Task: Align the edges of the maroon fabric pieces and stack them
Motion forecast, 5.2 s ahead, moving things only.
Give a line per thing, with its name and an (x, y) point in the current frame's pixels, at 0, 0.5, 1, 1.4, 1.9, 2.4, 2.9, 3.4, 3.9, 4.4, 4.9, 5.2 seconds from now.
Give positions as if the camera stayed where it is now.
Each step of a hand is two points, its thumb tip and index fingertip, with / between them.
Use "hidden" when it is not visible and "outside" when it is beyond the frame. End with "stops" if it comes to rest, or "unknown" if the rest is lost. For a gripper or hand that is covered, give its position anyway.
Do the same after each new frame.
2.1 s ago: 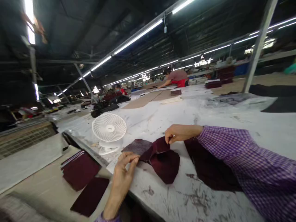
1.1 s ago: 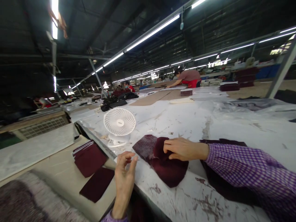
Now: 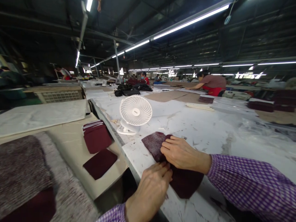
maroon fabric piece: (170, 151) (216, 115) hidden hidden hidden hidden hidden hidden hidden hidden hidden hidden
left hand: (167, 182)/(174, 173) (170, 182)/(175, 174) (181, 168)/(192, 165) (198, 199)/(192, 180) (190, 215)/(198, 215) (164, 204)/(172, 207) (195, 193)/(201, 194) (195, 193)/(202, 191) (195, 191)/(204, 196) (194, 194)/(203, 197) (183, 201)/(186, 202) (182, 205)/(182, 201)
right hand: (165, 154)/(167, 157) (219, 108)/(219, 112) (214, 145)/(209, 145) outside unknown

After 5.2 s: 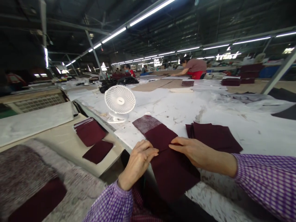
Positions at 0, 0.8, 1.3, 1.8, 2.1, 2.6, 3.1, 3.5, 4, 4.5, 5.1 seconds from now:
maroon fabric piece: (174, 173) (174, 173) (173, 174) (176, 172) (221, 142) (211, 132) stops
maroon fabric piece: (161, 136) (161, 136) (161, 136) (161, 136) (161, 136) (160, 136) (160, 138) (161, 130) (185, 102) (168, 171) (170, 167)
left hand: (158, 152)/(159, 152) (148, 152)/(151, 157) (144, 152)/(149, 147) (148, 155)/(151, 157) (165, 152)/(163, 145) (156, 142)/(159, 147) (152, 138)/(154, 141) (159, 145)/(157, 141) (161, 144)/(155, 146) (159, 146)/(155, 137) (165, 140)/(164, 136)
right hand: (186, 151)/(168, 149) (179, 150)/(159, 150) (167, 152)/(147, 155) (170, 154)/(170, 154) (215, 125)/(214, 125) (184, 125)/(178, 123) (163, 137)/(158, 134) (158, 120)/(159, 124) (195, 95)/(193, 97) (173, 162)/(164, 148) (175, 150)/(164, 136)

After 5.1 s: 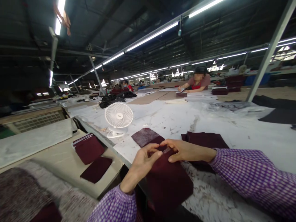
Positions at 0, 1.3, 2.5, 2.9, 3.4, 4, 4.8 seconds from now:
maroon fabric piece: (169, 179) (173, 177) (162, 179) (160, 179) (163, 179) (200, 144) (202, 143)
maroon fabric piece: (156, 141) (156, 141) (156, 141) (156, 141) (156, 141) (156, 141) (163, 160)
left hand: (161, 151)/(160, 147) (163, 154)/(168, 156) (143, 161)/(147, 163) (142, 163)/(148, 164) (140, 159)/(146, 152) (177, 167)/(169, 156) (155, 143)/(156, 144)
right hand: (171, 160)/(160, 147) (176, 153)/(169, 152) (169, 154)/(153, 158) (167, 154)/(150, 160) (161, 159)/(155, 154) (201, 134)/(205, 134) (175, 168)/(173, 172)

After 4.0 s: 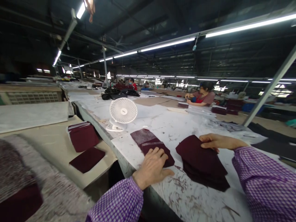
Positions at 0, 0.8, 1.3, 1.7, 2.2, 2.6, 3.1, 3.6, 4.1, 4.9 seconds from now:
maroon fabric piece: (161, 153) (160, 163) (163, 160) (167, 182) (163, 171) (161, 180) (159, 181) stops
left hand: (173, 173)/(167, 160) (155, 145)/(155, 146) (156, 152)/(158, 151) (150, 149)/(155, 151) (158, 149)/(157, 149) (157, 155)/(159, 155) (158, 155)/(164, 156) (158, 155)/(164, 157) (150, 157)/(153, 160) (141, 161)/(144, 162)
right hand: (201, 146)/(204, 147) (172, 173)/(170, 177) (187, 176)/(187, 178) (181, 165)/(178, 167) (183, 164)/(178, 167) (172, 165)/(165, 162) (170, 164)/(164, 160) (170, 160)/(162, 152) (172, 159)/(159, 155) (163, 160)/(146, 159)

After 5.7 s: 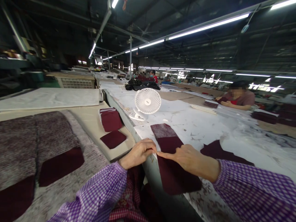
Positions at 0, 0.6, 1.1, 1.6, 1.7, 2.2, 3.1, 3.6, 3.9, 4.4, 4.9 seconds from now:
maroon fabric piece: (178, 174) (202, 163) (242, 165) (247, 169) (246, 166) (239, 168) (244, 162) stops
maroon fabric piece: (169, 144) (169, 144) (169, 144) (169, 144) (176, 145) (176, 146) (178, 146) (176, 146) (174, 149) (170, 155) (182, 177)
left hand: (156, 150)/(158, 154) (176, 151)/(177, 149) (185, 161)/(181, 153) (180, 157)/(180, 160) (179, 153)/(180, 157) (175, 147)/(177, 149) (183, 152)/(180, 148) (178, 143)/(176, 142) unknown
right hand: (178, 154)/(159, 152) (196, 148)/(197, 150) (226, 152)/(222, 144) (225, 143)/(217, 140) (229, 142)/(222, 141) (215, 144)/(212, 144) (229, 146)/(225, 142) (181, 147)/(179, 149) (179, 148)/(175, 145) (184, 143)/(177, 142) (192, 160)/(186, 145)

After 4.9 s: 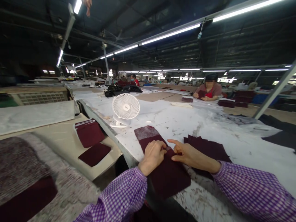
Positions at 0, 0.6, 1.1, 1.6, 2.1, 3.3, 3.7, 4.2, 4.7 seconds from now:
maroon fabric piece: (169, 175) (170, 174) (171, 174) (172, 174) (170, 174) (167, 175) (165, 173) (169, 172) (214, 156)
left hand: (165, 150)/(166, 148) (165, 150)/(168, 151) (166, 152)/(168, 155) (165, 152)/(169, 154) (157, 152)/(159, 158) (146, 156)/(148, 157) (143, 153)/(149, 152) (148, 163)/(151, 159) (153, 171)/(146, 162)
right hand: (173, 156)/(167, 142) (173, 150)/(171, 150) (177, 145)/(171, 144) (177, 150)/(170, 148) (176, 153)/(168, 151) (169, 154)/(151, 155) (169, 153)/(150, 152) (171, 152)/(168, 152) (206, 139)/(205, 140)

